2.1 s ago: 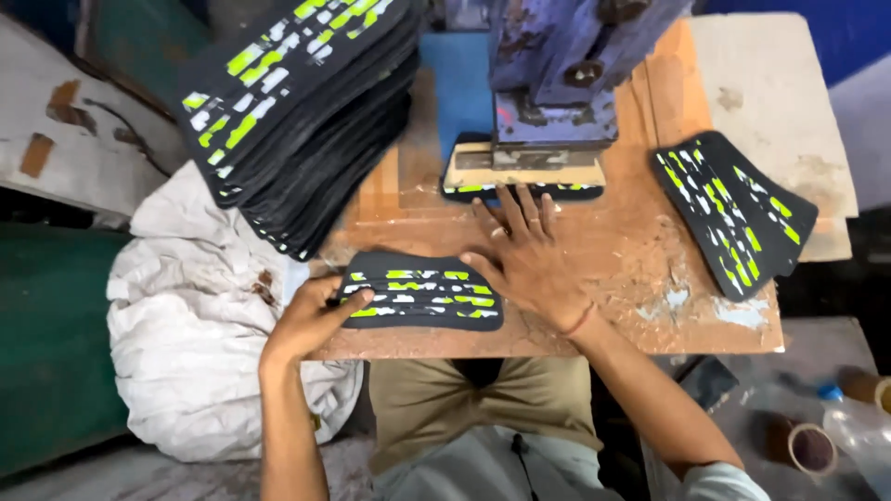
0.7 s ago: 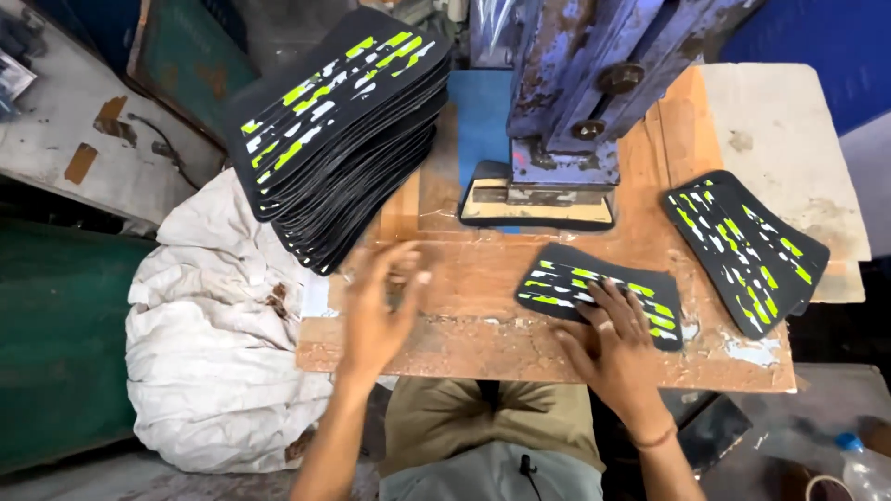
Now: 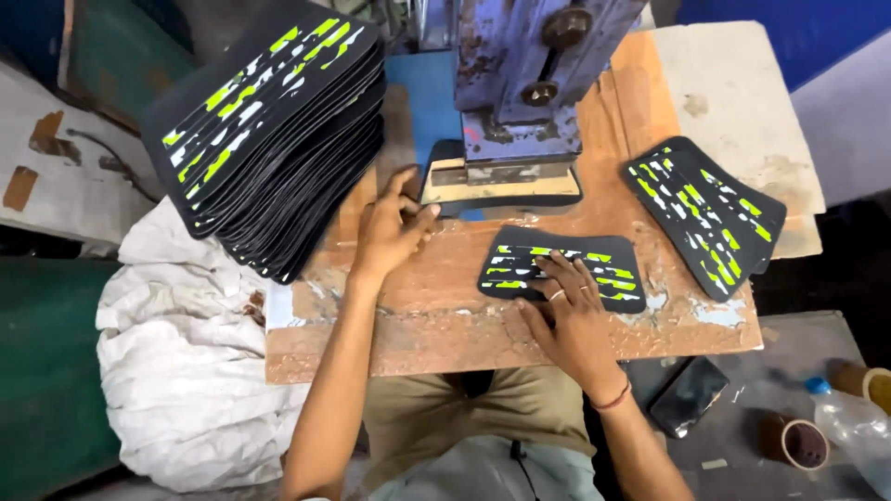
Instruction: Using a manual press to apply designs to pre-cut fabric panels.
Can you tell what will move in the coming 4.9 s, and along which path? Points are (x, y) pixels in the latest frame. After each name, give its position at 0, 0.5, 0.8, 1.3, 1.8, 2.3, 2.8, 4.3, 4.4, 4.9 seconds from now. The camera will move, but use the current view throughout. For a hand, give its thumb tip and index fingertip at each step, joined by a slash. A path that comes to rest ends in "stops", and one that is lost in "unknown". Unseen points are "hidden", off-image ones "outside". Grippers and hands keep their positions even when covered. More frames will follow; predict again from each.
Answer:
black printed fabric panel: (498, 203) (396, 286) (400, 294) (403, 292) (312, 157) (267, 88) stops
black printed fabric panel: (561, 270) (569, 235) (495, 203) (498, 200) (498, 200) (498, 200) (498, 200) (391, 298) (394, 306) (376, 296)
black printed fabric panel: (689, 218) (689, 218) (689, 218) (689, 218) (689, 218) (649, 225) (556, 270) (489, 206) stops
left hand: (436, 208)/(413, 165) (346, 326)/(351, 301) (354, 314)/(352, 316) (354, 316)/(354, 314) (247, 228)/(239, 216) (327, 248)/(310, 226) (408, 261)/(387, 229) (352, 321)/(355, 316) (354, 323)/(355, 315) (325, 312)/(318, 296)
right hand: (522, 302)/(534, 283) (503, 308)/(529, 248) (438, 262)/(451, 206) (481, 319)/(483, 266) (571, 266)/(590, 239) (646, 252)/(660, 240) (532, 303)/(546, 279) (471, 303)/(473, 247) (486, 316)/(486, 265) (565, 286)/(588, 249)

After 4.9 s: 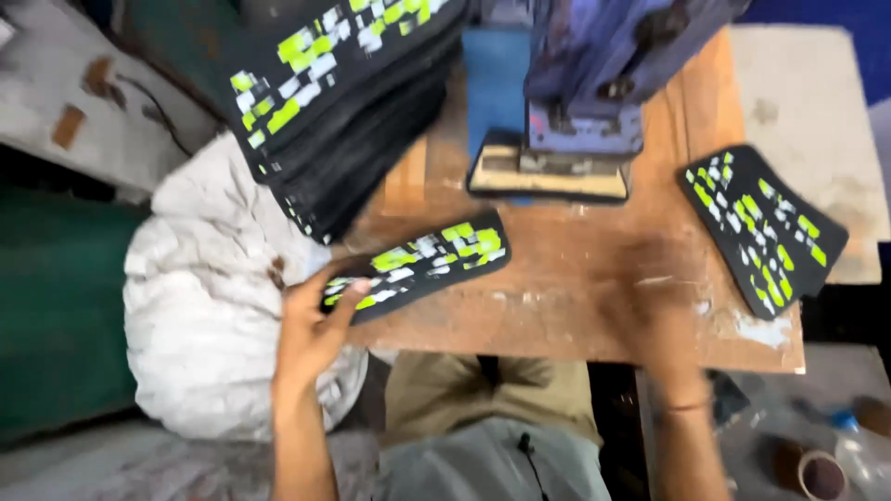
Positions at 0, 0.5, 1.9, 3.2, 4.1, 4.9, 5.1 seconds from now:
black printed fabric panel: (415, 264) (326, 24) (326, 24) (326, 24) hidden hidden hidden
black printed fabric panel: (547, 195) (547, 195) (412, 260) (354, 164) (332, 38) stops
black printed fabric panel: (745, 234) (706, 234) (619, 202) (551, 190) (551, 190) (489, 233) (423, 281)
black printed fabric panel: hidden (766, 207) (766, 207) (766, 207) (609, 262) (638, 267) (626, 202)
left hand: (357, 274)/(351, 258) (293, 167)/(260, 140) (358, 301)/(363, 275) (296, 214)/(290, 198) (442, 246)/(434, 216) (423, 256)/(428, 222) (363, 301)/(364, 292)
right hand: (602, 283)/(631, 248) (703, 268)/(713, 259) (534, 258)/(570, 198) (678, 242)/(723, 195) (568, 291)/(587, 266) (541, 328)/(574, 270) (535, 256)/(572, 197)

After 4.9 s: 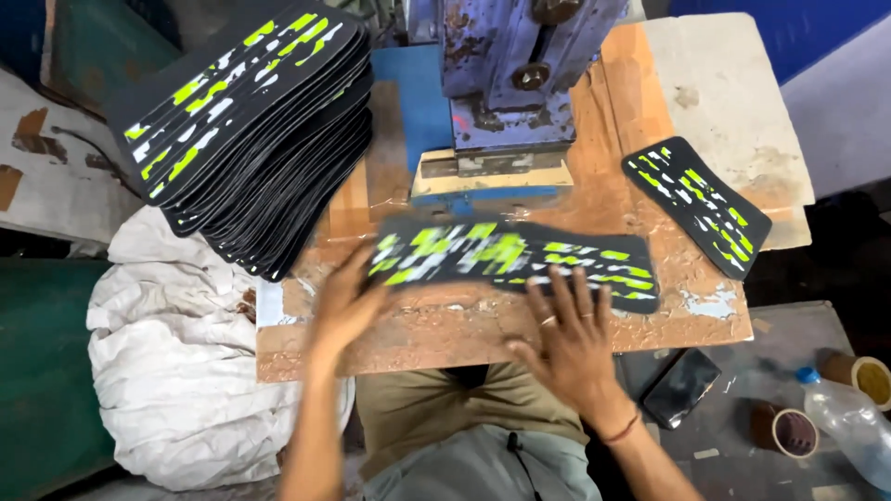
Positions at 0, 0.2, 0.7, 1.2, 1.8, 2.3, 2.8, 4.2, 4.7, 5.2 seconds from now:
black printed fabric panel: (448, 253) (390, 309) (403, 307) (397, 318) (233, 65) (233, 65) (233, 65) (233, 65) (233, 65) hidden
black printed fabric panel: (582, 269) (562, 209) (494, 203) (496, 200) (496, 200) (496, 200) (500, 198) (390, 297) (261, 139) (244, 84)
black printed fabric panel: (696, 207) (696, 207) (696, 207) (696, 207) (692, 191) (541, 258) (541, 259) (501, 198) stops
left hand: (388, 284)/(389, 250) (334, 337)/(335, 328) (356, 319)/(356, 316) (350, 328)/(346, 328) (146, 121)/(22, 42) (411, 271)/(401, 249) (431, 214)/(405, 177) (345, 312)/(345, 307) (214, 191)/(182, 173) (343, 262)/(338, 247)
right hand: (509, 339)/(530, 279) (492, 270)/(518, 209) (448, 270)/(456, 218) (488, 332)/(493, 285) (676, 235)/(681, 242) (514, 298)/(528, 267) (516, 298)/(528, 269) (479, 311)/(483, 264) (490, 315)/(494, 275) (496, 316)/(501, 279)

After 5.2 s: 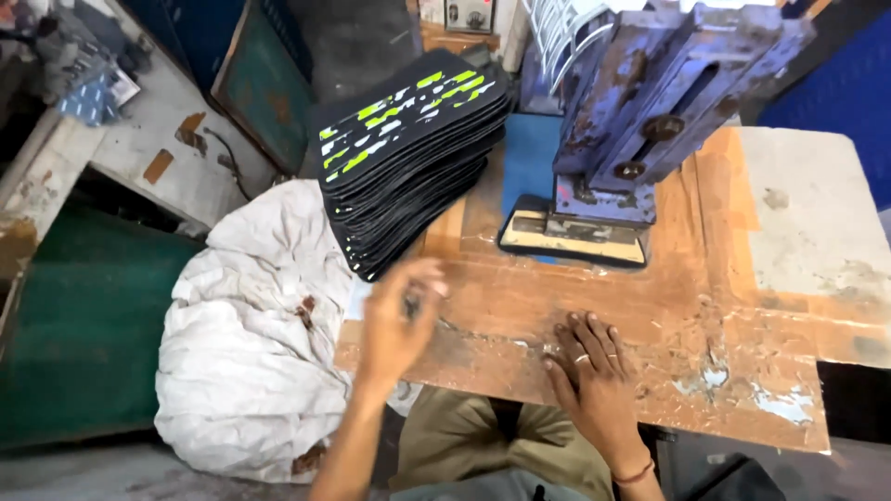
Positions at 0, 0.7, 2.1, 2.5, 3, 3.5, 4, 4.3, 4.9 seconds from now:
black printed fabric panel: (571, 255) (571, 255) (491, 298) (400, 101) (375, 126) stops
black printed fabric panel: hidden hidden hidden outside outside outside (545, 291) (590, 338) (559, 249)
left hand: (428, 280)/(427, 266) (465, 291)/(454, 263) (447, 304)/(445, 293) (347, 117)/(303, 44) outside outside (452, 295)/(454, 273) (505, 332)/(500, 291) (477, 244)/(485, 223)
right hand: (549, 361)/(559, 327) (552, 362)/(563, 330) (555, 363)/(559, 347) (561, 365)/(563, 349) (569, 371)/(572, 357) (566, 373)/(571, 360) (611, 362)/(624, 352) (527, 405)/(543, 357) (496, 289)/(518, 242)

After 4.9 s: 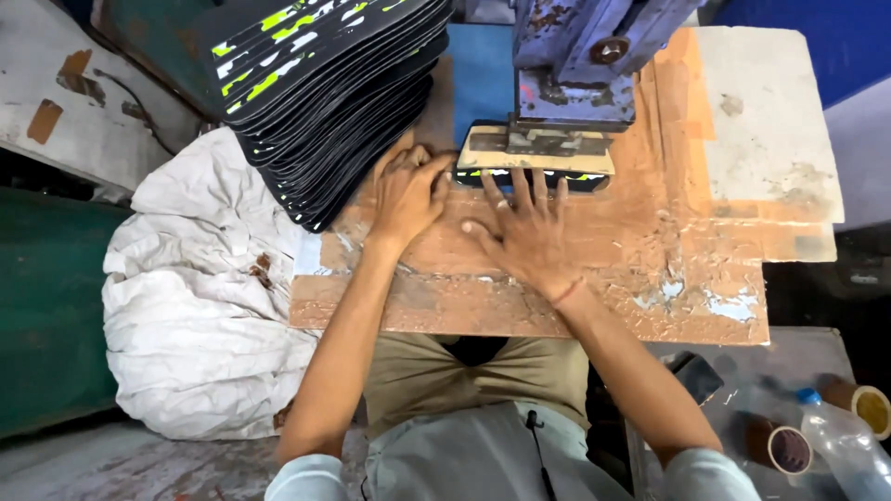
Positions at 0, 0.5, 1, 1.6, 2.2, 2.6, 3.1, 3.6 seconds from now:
black printed fabric panel: (533, 178) (530, 186) (530, 186) (530, 186) (530, 186) (530, 186) (532, 182) (484, 250)
left hand: (445, 179)/(452, 155) (429, 205)/(439, 175) (430, 251)/(423, 229) (429, 255)/(423, 232) (426, 256)/(419, 234) (431, 214)/(409, 176) (470, 188)/(466, 165) (425, 262)/(423, 257)
right hand: (468, 226)/(489, 174) (500, 272)/(509, 223) (526, 298)/(536, 260) (538, 303)/(540, 286) (535, 304)/(537, 287) (532, 298)/(535, 282) (529, 296)/(533, 281) (541, 286)/(546, 276)

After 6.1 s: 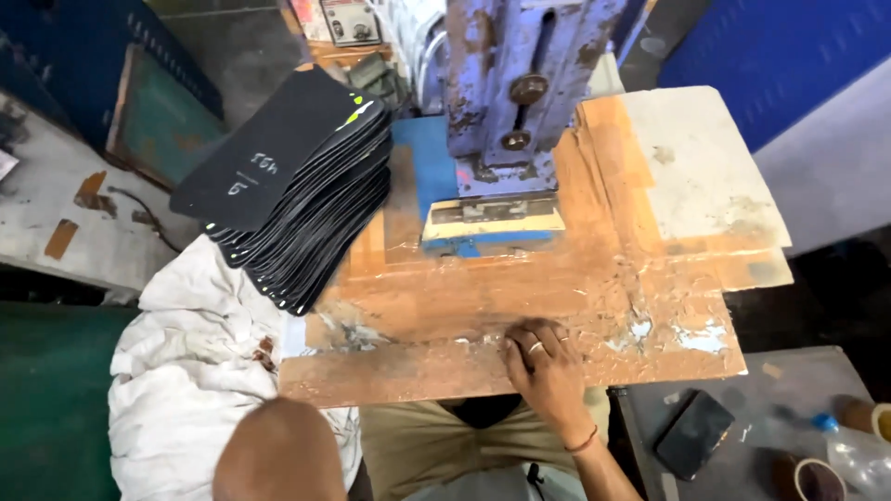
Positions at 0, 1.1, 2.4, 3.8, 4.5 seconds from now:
black smartphone: (693, 434) (693, 434) (705, 472) (717, 451) (717, 451)
right hand: (509, 344)/(511, 334) (664, 390)/(665, 392) (681, 449)/(732, 472) (597, 422)/(639, 429) (604, 431)/(640, 433)

